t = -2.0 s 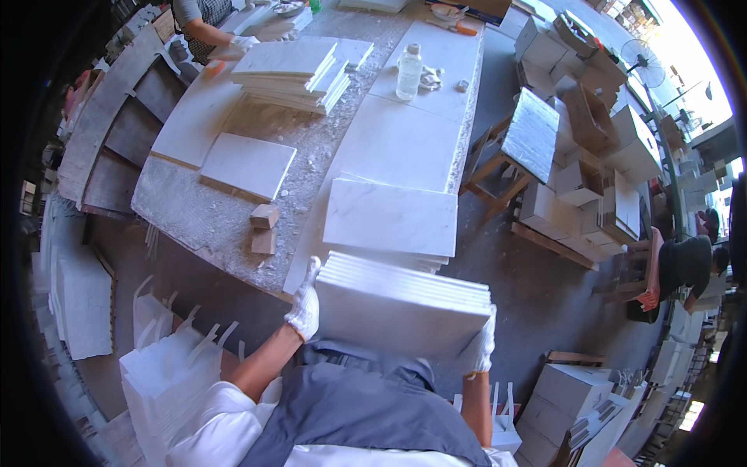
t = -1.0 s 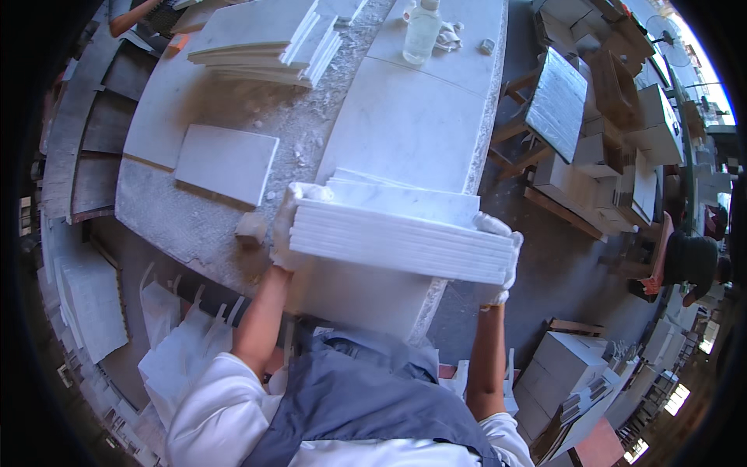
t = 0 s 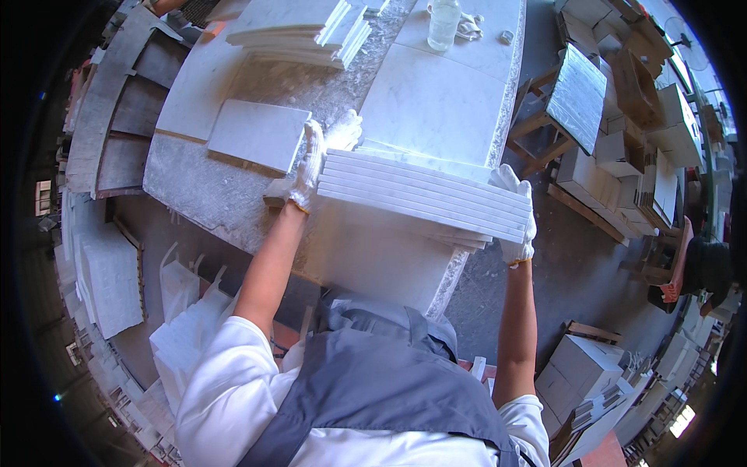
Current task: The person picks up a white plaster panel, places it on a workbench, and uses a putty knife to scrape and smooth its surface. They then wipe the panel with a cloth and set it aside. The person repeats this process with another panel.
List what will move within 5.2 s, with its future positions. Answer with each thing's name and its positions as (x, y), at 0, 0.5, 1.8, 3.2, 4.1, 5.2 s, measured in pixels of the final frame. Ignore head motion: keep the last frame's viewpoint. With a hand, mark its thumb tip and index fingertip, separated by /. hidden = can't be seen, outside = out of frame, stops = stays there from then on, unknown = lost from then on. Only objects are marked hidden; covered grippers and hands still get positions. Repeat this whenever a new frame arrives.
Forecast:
stack of white marble-patterned panels: (423, 196) (424, 196) (421, 189) (417, 191) (480, 305) (556, 192)
left hand: (305, 121)/(353, 117) (314, 119)/(359, 116) (310, 128)/(356, 134) (301, 147)/(333, 150) (388, 283)/(416, 276) (494, 130)/(508, 143)
right hand: (527, 183)/(502, 168) (529, 185)/(501, 169) (522, 181)/(495, 167) (501, 202)/(492, 187) (559, 290)/(541, 288) (599, 201)/(591, 201)

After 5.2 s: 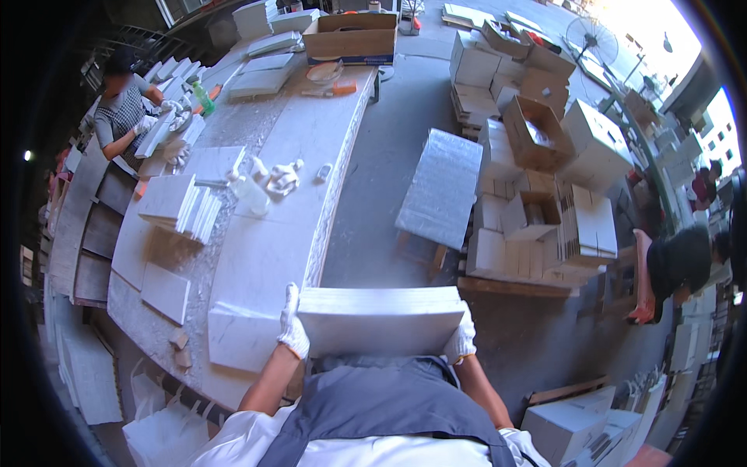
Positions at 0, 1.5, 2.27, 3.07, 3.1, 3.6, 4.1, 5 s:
stack of white marble-patterned panels: (379, 319) (352, 148) (333, 143) (338, 150) (338, 150) (332, 141) (310, 131) (310, 127)
left hand: (290, 285)/(317, 288) (298, 130)/(300, 150) (296, 114)/(290, 137) (328, 146)/(310, 141) (321, 150)/(304, 151) (312, 148)/(303, 160) (292, 135)/(285, 152) (376, 228)/(377, 237)
right hand: (453, 306)/(446, 307) (403, 162)/(397, 167) (392, 148)/(380, 158) (380, 148)/(373, 152) (382, 148)/(374, 152) (392, 145)/(386, 151) (361, 134)/(352, 142) (442, 257)/(447, 255)

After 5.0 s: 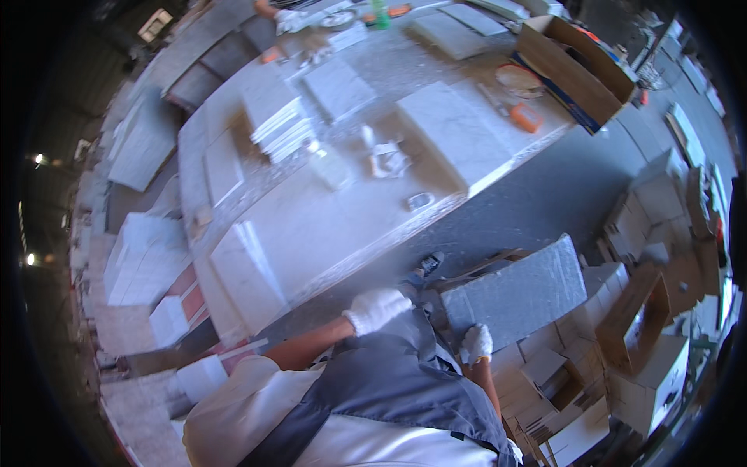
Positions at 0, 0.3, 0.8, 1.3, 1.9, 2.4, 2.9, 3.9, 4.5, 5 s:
left hand: (406, 302)/(403, 304) (384, 333)/(373, 335) (321, 376)/(320, 375) (262, 419)/(267, 417) (258, 428)/(260, 422) (237, 417)/(244, 418) (236, 390)/(239, 388) (192, 352)/(191, 350) (175, 336)/(179, 340) (178, 329)/(173, 332)
right hand: (460, 337)/(465, 340) (474, 327)/(473, 333) (436, 333)/(435, 332) (276, 375)/(279, 372) (212, 346)/(212, 341) (229, 330)/(237, 322) (254, 303)/(260, 299) (162, 305)/(168, 303) (167, 297)/(168, 294) (169, 300)/(164, 303)

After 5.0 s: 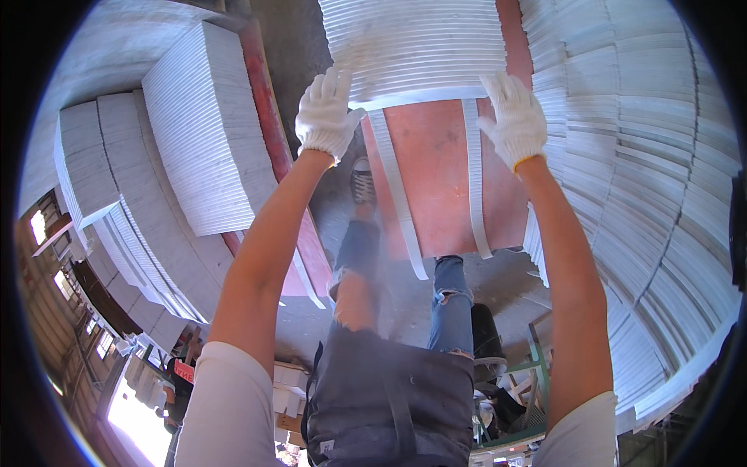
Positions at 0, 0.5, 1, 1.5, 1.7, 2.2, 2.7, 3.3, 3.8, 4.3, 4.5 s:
stack of white marble-patterned panels: (420, 91) (416, 84) (417, 81) (418, 87) (417, 93) (422, 110) (428, 116) (418, 115) (430, 115) (428, 107) (427, 100)
left hand: (360, 111)/(349, 73) (368, 105)/(351, 79) (368, 107)/(352, 81) (369, 114)/(355, 84) (365, 115)/(353, 84) (362, 125)/(368, 102) (379, 142)/(376, 124) (373, 133)/(350, 99) (376, 141)/(351, 103) (377, 135)/(354, 98) (377, 133)/(355, 103)
right hand: (485, 119)/(486, 77) (478, 92)/(477, 52) (475, 92)/(478, 55) (480, 90)/(475, 62) (490, 87)/(478, 68) (487, 98)/(477, 90) (498, 109)/(478, 88) (490, 111)/(482, 90) (495, 134)/(520, 97) (506, 101)/(495, 90) (486, 122)/(494, 95)

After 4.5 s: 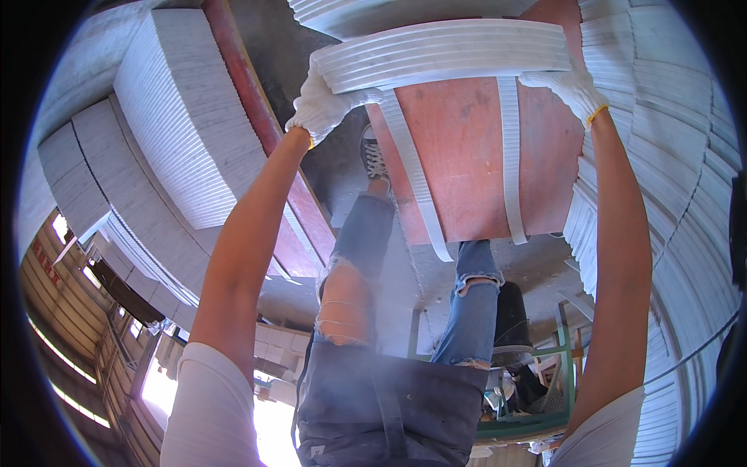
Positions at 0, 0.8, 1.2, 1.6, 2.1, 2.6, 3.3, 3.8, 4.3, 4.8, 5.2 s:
stack of white marble-patterned panels: (444, 51) (438, 261) (421, 436) outside outside (333, 450) (284, 436) (282, 422) (301, 425) (324, 429) (337, 426)
left hand: (377, 97)/(347, 62) (370, 272)/(381, 226) (333, 461)/(327, 407) outside/(329, 459) outside/(331, 463) (333, 458)/(333, 439) (301, 451)/(303, 443) (301, 437)/(310, 427) (317, 441)/(326, 430) (338, 442)/(343, 434) (351, 439)/(355, 432)
right hand: (523, 80)/(531, 45) (503, 299)/(518, 268) (500, 443)/(521, 407) outside outside (287, 459)/(287, 438) (245, 422)/(245, 406) (251, 414)/(254, 403) (273, 416)/(277, 409) (310, 424)/(312, 416) (329, 420)/(334, 417)

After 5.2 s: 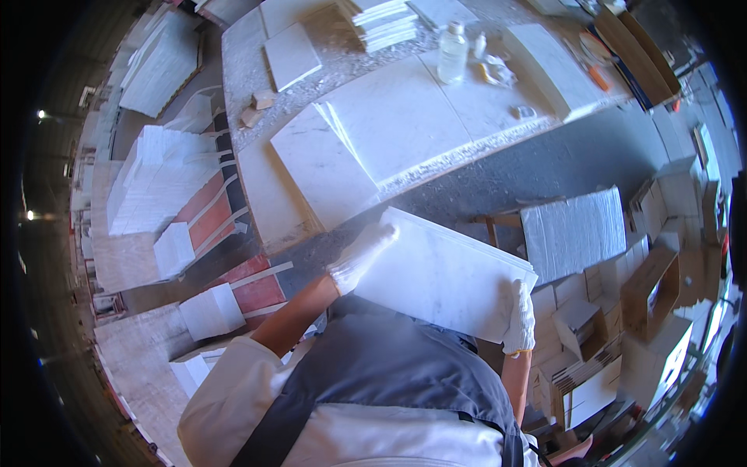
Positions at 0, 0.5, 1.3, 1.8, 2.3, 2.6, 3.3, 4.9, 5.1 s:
stack of white marble-patterned panels: (441, 274) (356, 196) (312, 161) (304, 154) (300, 153) (310, 154) stops
left hand: (392, 231)/(390, 226) (269, 188)/(292, 188) (230, 186)/(249, 173) (230, 162)/(249, 156) (216, 165)/(247, 147) (217, 165)/(247, 147) (213, 172)/(244, 152) (213, 167)/(247, 147) (212, 164)/(246, 145)
right hand: (500, 297)/(505, 285) (410, 180)/(416, 165) (370, 155)/(376, 108) (356, 131)/(372, 92) (376, 98)/(368, 96) (374, 89)/(365, 98) (370, 88)/(362, 103) (378, 101)/(371, 109) (374, 111)/(374, 110)

